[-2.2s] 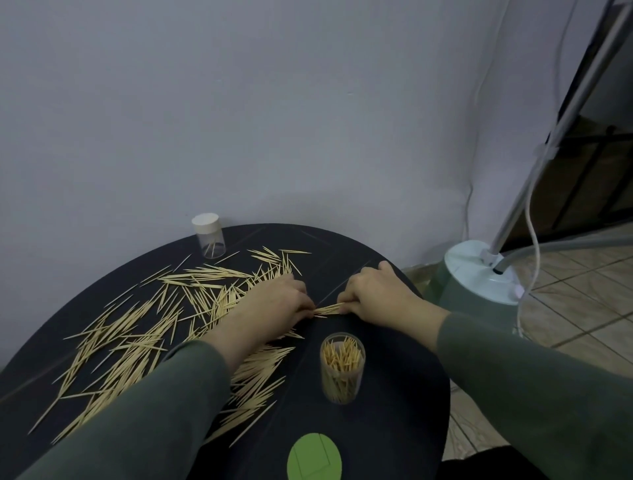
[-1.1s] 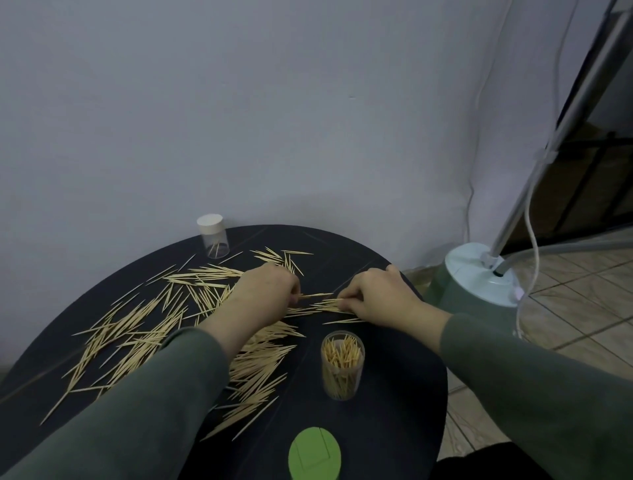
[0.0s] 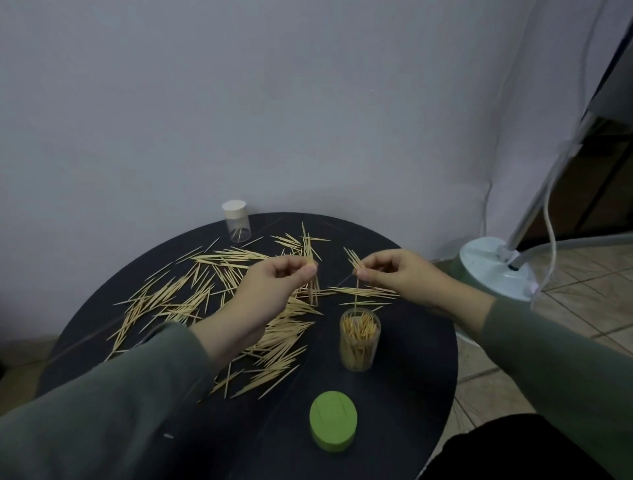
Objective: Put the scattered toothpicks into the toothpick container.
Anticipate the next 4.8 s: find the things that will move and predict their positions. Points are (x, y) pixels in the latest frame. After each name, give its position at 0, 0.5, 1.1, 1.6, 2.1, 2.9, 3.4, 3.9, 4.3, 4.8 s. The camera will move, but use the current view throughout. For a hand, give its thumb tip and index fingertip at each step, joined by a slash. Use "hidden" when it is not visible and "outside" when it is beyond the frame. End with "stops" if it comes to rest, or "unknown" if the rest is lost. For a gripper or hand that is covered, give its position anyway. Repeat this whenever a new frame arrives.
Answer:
small bunch of toothpicks: (312, 269) (344, 275) (350, 304) (357, 317) (358, 330) hidden hidden hidden hidden hidden
small bunch of toothpicks: (356, 267) (362, 277) (365, 298) (366, 316) (366, 331) hidden hidden hidden hidden hidden
left hand: (313, 266)/(317, 263) (348, 282)/(355, 277) (357, 321)/(357, 315) (360, 319)/(360, 297) (363, 321)/(366, 294) (360, 306)/(367, 285) (368, 323)/(370, 312) (373, 345)/(377, 316) (359, 357)/(363, 321) (361, 339)/(364, 317)
right hand: (353, 274)/(350, 273) (360, 281)/(351, 284) (358, 306)/(356, 302) (360, 318)/(357, 309) (366, 327)/(354, 312) (367, 349)/(349, 322) (367, 350)/(357, 328) (367, 351)/(350, 328) stops

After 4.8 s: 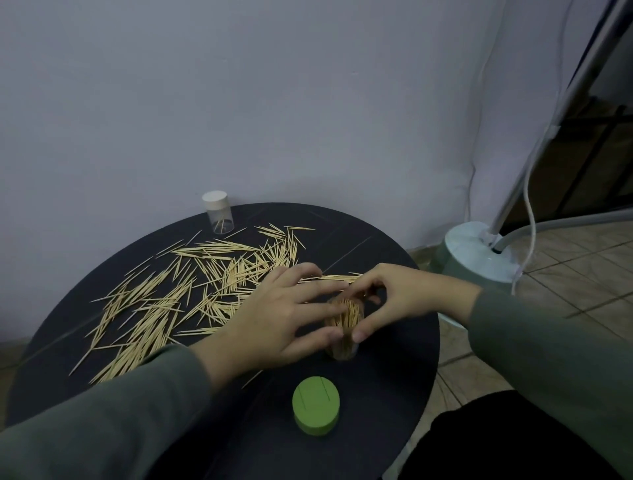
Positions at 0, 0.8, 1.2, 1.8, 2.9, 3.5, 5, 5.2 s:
small bunch of toothpicks: (339, 278) (339, 278) (346, 267) (334, 270) (339, 271) (331, 277) hidden (347, 311)
left hand: (341, 323)/(346, 302) (338, 293)/(338, 260) (345, 283)/(343, 266) (316, 280)/(316, 273) (327, 276)/(322, 272) (313, 282)/(311, 276) (342, 308)/(343, 303) (341, 315)/(342, 297)
right hand: (350, 334)/(331, 309) (357, 295)/(359, 255) (356, 277)/(352, 261) (341, 287)/(344, 268) (362, 279)/(361, 280) (351, 281)/(348, 270) (345, 302)/(340, 294) (344, 307)/(342, 302)

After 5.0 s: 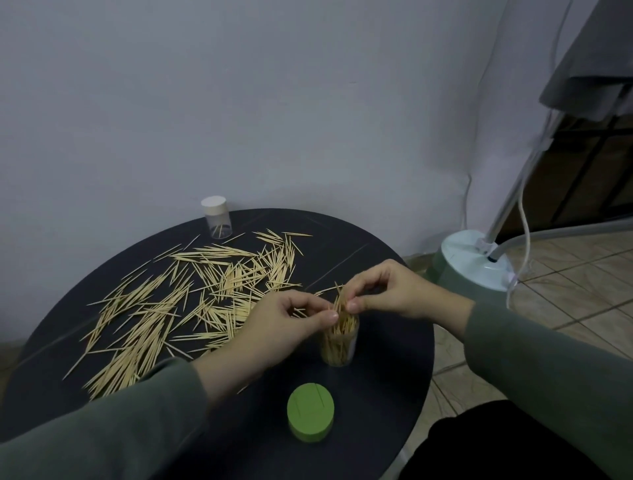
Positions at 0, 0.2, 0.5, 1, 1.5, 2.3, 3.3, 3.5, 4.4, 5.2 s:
small bunch of toothpicks: (339, 310) (336, 318) (334, 324) hidden hidden hidden hidden hidden hidden hidden
left hand: (338, 315)/(340, 310) (337, 322)/(338, 304) (335, 305)/(347, 296) (348, 331)/(348, 301) (344, 303)/(342, 297) (335, 335)/(328, 304) (314, 311)/(306, 281) (319, 303)/(309, 281) (293, 297)/(298, 290) (299, 284)/(302, 281)
right hand: (341, 309)/(336, 301) (340, 314)/(338, 309) (343, 325)/(328, 301) (344, 345)/(324, 312) (342, 345)/(327, 315) (342, 343)/(319, 309) (351, 298)/(349, 285) (346, 291)/(346, 291) (323, 293)/(321, 281) (329, 288)/(328, 280)

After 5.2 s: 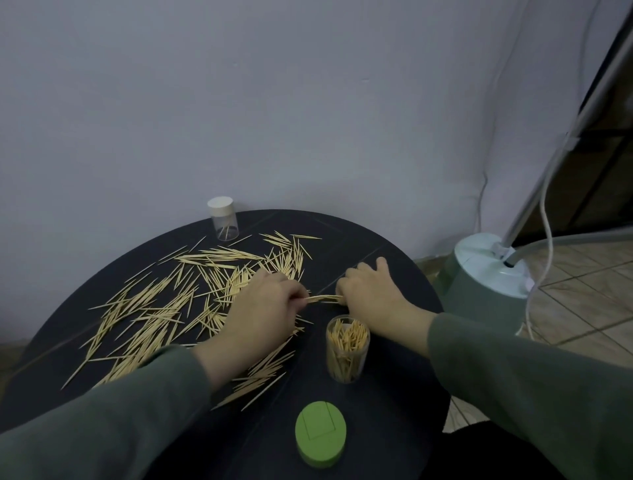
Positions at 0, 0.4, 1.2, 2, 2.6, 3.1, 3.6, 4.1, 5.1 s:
clear open toothpick container: (347, 349) (347, 349) (347, 349) (338, 346) (337, 340) (337, 334) (334, 324) (319, 330) (319, 330)
small bunch of toothpicks: (313, 299) (322, 277) (342, 327) hidden hidden hidden hidden hidden hidden
small bunch of toothpicks: (334, 299) (347, 271) (350, 326) hidden hidden hidden hidden hidden hidden
left hand: (308, 291)/(311, 287) (322, 277)/(327, 274) (345, 315)/(351, 303) (341, 318)/(343, 304) (338, 337)/(338, 319) (339, 338)/(341, 306) (335, 326)/(336, 279) (196, 402)/(204, 367) (130, 412)/(157, 409)
right hand: (339, 295)/(338, 286) (343, 276)/(335, 279) (350, 324)/(340, 318) (345, 348)/(333, 300) (342, 335)/(333, 294) (334, 332)/(324, 304) (324, 310)/(320, 268) (239, 384)/(228, 343) (237, 402)/(229, 366)

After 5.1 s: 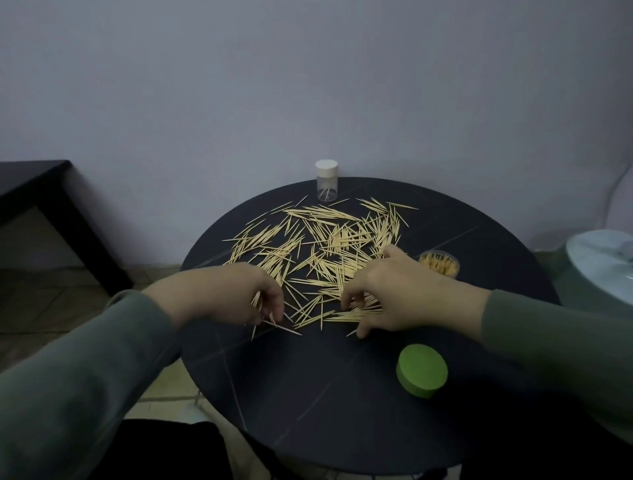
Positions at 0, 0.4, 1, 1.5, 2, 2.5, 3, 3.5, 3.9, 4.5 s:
bunch of toothpicks: (285, 322) (310, 314) (350, 274) (366, 266) (365, 269) (353, 265) (350, 258) (348, 254) (347, 253) (350, 249)
bunch of toothpicks: (348, 316) (349, 306) (364, 269) (385, 262) (382, 268) (371, 263) (366, 255) (374, 251) stops
left hand: (263, 318)/(283, 321) (289, 320)/(297, 316) (343, 274)/(355, 261) (367, 278)/(376, 260) (365, 284)/(373, 260) (350, 265)/(352, 257) (351, 255)/(346, 253) (348, 249)/(346, 246) (345, 244)/(345, 242) (345, 238)/(345, 242)
right hand: (346, 330)/(338, 302) (352, 304)/(353, 297) (364, 283)/(366, 251) (390, 271)/(394, 255) (407, 300)/(399, 275) (370, 272)/(362, 252) (372, 242)/(377, 246) (383, 241)/(387, 243) (374, 247)/(383, 240) (379, 244)/(385, 248)

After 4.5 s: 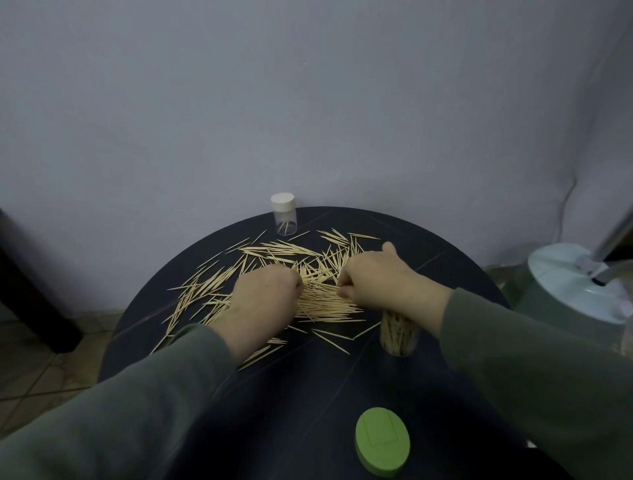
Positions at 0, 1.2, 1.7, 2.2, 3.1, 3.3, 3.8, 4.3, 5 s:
clear open toothpick container: (400, 331) (400, 331) (400, 331) (400, 331) (395, 320) (393, 311) (394, 314) (399, 314) (392, 314)
bunch of toothpicks: (305, 291) (353, 255) (397, 281) (395, 298) (390, 294) hidden hidden hidden hidden
bunch of toothpicks: (333, 289) (388, 252) (415, 285) (406, 298) (402, 293) hidden hidden hidden hidden
left hand: (298, 280)/(300, 283) (354, 259)/(362, 249) (401, 282)/(406, 276) (402, 301)/(405, 281) (419, 302)/(413, 262) (410, 325)/(398, 265) (401, 310)/(394, 280) (427, 330)/(425, 285) (416, 325)/(410, 283)
right hand: (334, 284)/(342, 287) (381, 260)/(374, 254) (408, 300)/(399, 294) (402, 308)/(392, 304) (398, 330)/(385, 305) (392, 320)/(385, 298) (395, 323)/(377, 290) (395, 322)/(383, 298) (393, 318)/(381, 288)

